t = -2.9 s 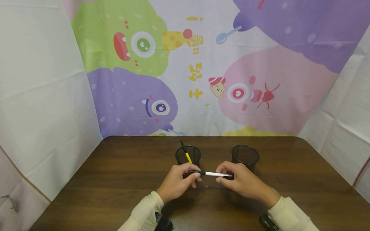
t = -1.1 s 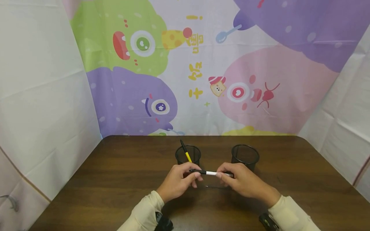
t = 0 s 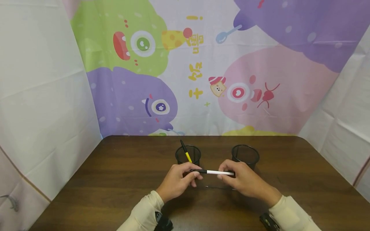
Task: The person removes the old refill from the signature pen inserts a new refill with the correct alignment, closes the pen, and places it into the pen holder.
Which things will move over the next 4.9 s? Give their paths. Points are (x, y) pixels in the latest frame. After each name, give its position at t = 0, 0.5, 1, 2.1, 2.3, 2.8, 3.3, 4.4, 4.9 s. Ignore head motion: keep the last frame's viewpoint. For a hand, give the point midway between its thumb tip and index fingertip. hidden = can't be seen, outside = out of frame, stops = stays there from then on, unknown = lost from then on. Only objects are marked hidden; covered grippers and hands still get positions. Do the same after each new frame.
white pen with black ends: (212, 172) (212, 172) (212, 173) (210, 173) (209, 174) (208, 174) (207, 175) (205, 175) (201, 173)
right hand: (215, 172) (215, 173) (215, 173) (211, 176) (210, 177) (209, 178) (210, 176) stops

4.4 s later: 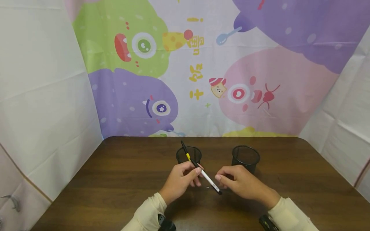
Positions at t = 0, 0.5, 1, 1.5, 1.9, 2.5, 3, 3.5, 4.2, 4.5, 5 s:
white pen with black ends: (205, 176) (202, 173) (195, 167) (189, 161) (184, 157) (177, 152) (175, 151) (179, 154) (182, 157) (185, 158) (184, 161)
left hand: (199, 166) (195, 164) (190, 159) (184, 153) (179, 150) (173, 146) (171, 146) (175, 149) (178, 149) (180, 150) (182, 150)

